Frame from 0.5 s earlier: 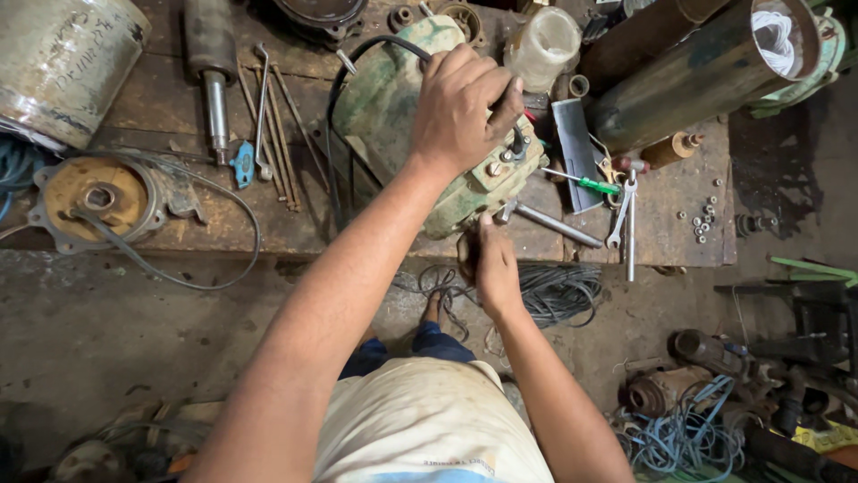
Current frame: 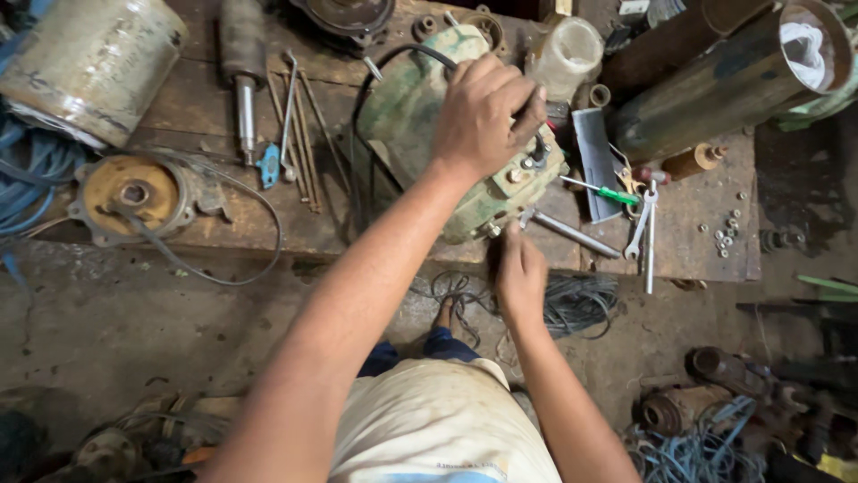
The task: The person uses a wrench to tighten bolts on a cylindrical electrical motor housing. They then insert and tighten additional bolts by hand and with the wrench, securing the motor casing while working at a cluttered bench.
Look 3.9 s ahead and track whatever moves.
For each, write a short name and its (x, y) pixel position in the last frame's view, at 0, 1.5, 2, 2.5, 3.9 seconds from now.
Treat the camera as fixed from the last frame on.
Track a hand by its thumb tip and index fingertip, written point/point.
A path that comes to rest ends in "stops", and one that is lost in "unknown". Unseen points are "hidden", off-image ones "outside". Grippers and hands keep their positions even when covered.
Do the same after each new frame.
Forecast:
green motor housing: (445, 134) (447, 135) (449, 134) (448, 135) (524, 133)
small metal bolt: (496, 229) (497, 225) (491, 226) (498, 225) (517, 223)
right hand: (507, 227)/(494, 252) (502, 247)/(508, 225) (502, 222)/(490, 247) (496, 226)/(497, 235) (655, 218)/(650, 216)

